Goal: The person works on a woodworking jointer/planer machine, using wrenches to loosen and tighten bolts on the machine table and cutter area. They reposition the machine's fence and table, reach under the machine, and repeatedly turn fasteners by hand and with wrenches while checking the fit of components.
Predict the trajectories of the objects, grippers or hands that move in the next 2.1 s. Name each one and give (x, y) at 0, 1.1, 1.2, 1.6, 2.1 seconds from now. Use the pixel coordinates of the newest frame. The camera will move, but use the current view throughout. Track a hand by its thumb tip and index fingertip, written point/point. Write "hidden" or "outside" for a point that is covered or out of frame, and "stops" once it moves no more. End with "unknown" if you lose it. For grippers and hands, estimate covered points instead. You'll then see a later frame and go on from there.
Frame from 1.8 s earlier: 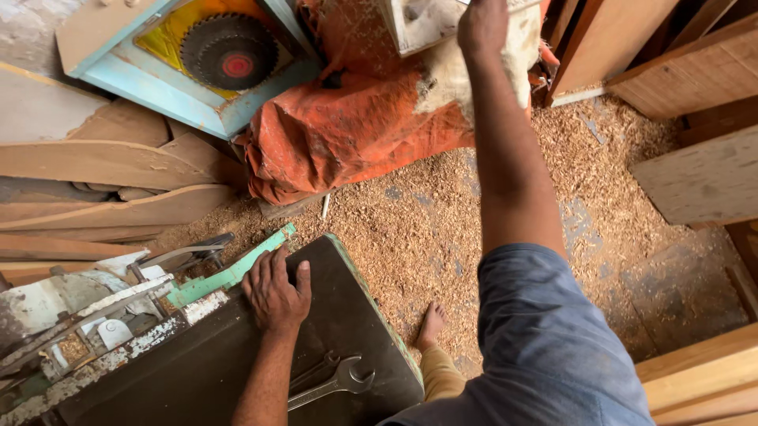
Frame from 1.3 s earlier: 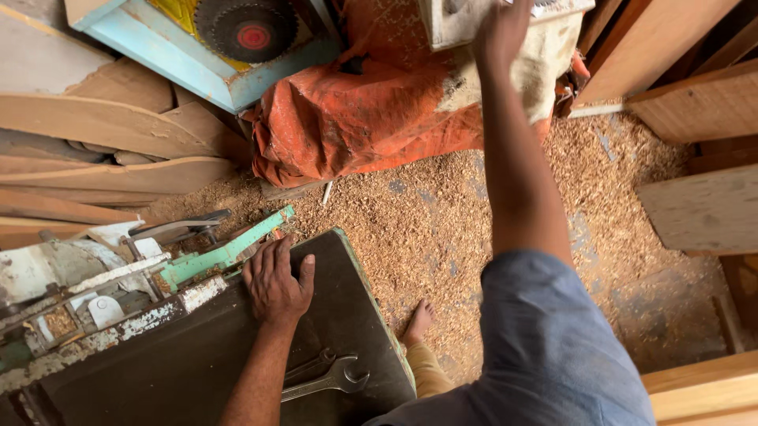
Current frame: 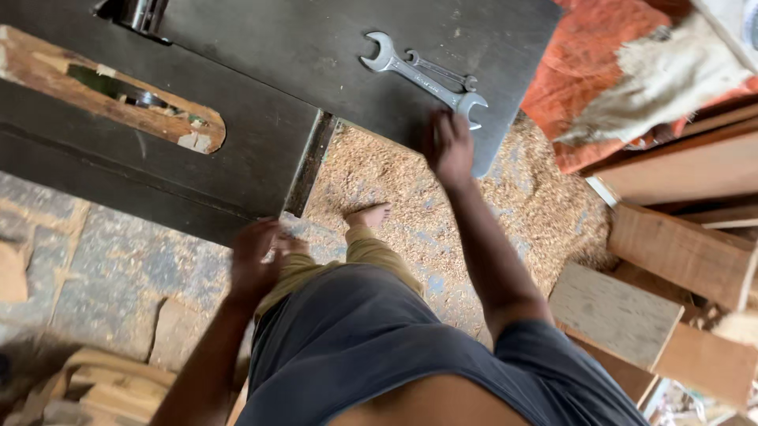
small dark open-end wrench: (441, 70) (467, 45) (475, 38) (335, 67) outside
cylindrical steel cutter head: (142, 14) (142, 14) (142, 14) (142, 14) outside
left hand: (291, 235)/(290, 221) (107, 214)/(107, 205) (101, 194)/(100, 185) (156, 59)/(158, 45) (229, 9)/outside
right hand: (435, 123)/(439, 115) (470, 59)/(482, 31) (474, 38)/(483, 26) (351, 63)/(352, 62) (260, 2)/(265, 4)

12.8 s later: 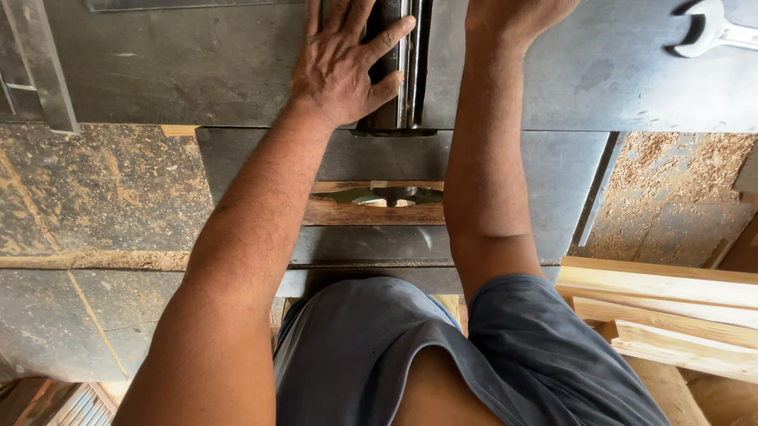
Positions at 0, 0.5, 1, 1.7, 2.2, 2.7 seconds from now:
small dark open-end wrench: hidden hidden (557, 18) (451, 54) hidden hidden
left hand: (413, 70)/(418, 8) (414, 74)/(422, 5) (405, 73)/(413, 13) (404, 69)/(403, 19) stops

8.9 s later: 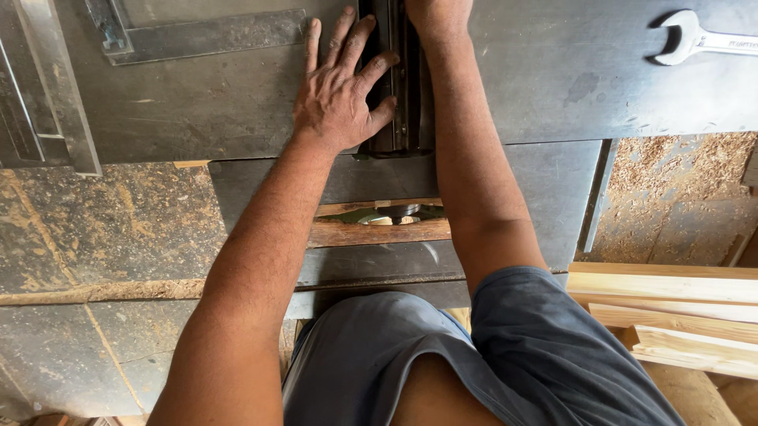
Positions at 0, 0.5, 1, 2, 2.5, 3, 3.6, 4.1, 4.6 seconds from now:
small dark open-end wrench: hidden hidden hidden (413, 163) (408, 139) (422, 143) (488, 229) (493, 248) (493, 248)
long steel planer blade: (60, 80) (60, 80) (60, 80) (60, 80) (60, 80) (60, 80) (60, 80) (60, 80) (84, 97)
cylindrical steel cutter head: (392, 73) (391, 69) (390, 75) (389, 101) (393, 91) (398, 63) (380, 50) stops
left hand: (405, 95)/(401, 47) (403, 98)/(398, 49) (403, 96)/(402, 48) (389, 87)/(393, 38) (408, 80)/(411, 29) (421, 76)/(425, 25) (356, 94)/(355, 50) (122, 118)/(146, 109) (134, 104)/(136, 104)

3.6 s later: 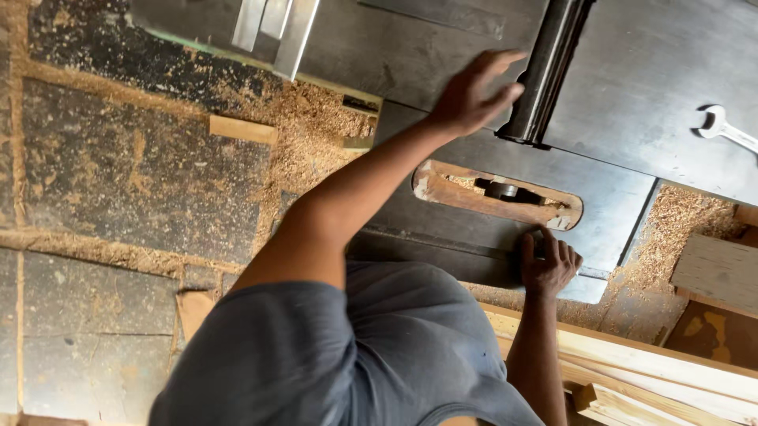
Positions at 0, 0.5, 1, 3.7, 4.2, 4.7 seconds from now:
small dark open-end wrench: (539, 241) (557, 249) stops
long steel planer blade: (297, 35) (297, 35) (305, 22) (560, 75) (563, 75) (555, 85)
left hand: (501, 96)/(504, 67) (277, 57)/(288, 59) (294, 50)/(293, 51) unknown
right hand: (528, 226)/(542, 220) (552, 219)/(600, 217) (513, 215)/(535, 203) (513, 137)/(508, 140) (508, 136)/(504, 144) (515, 108)/(511, 116)

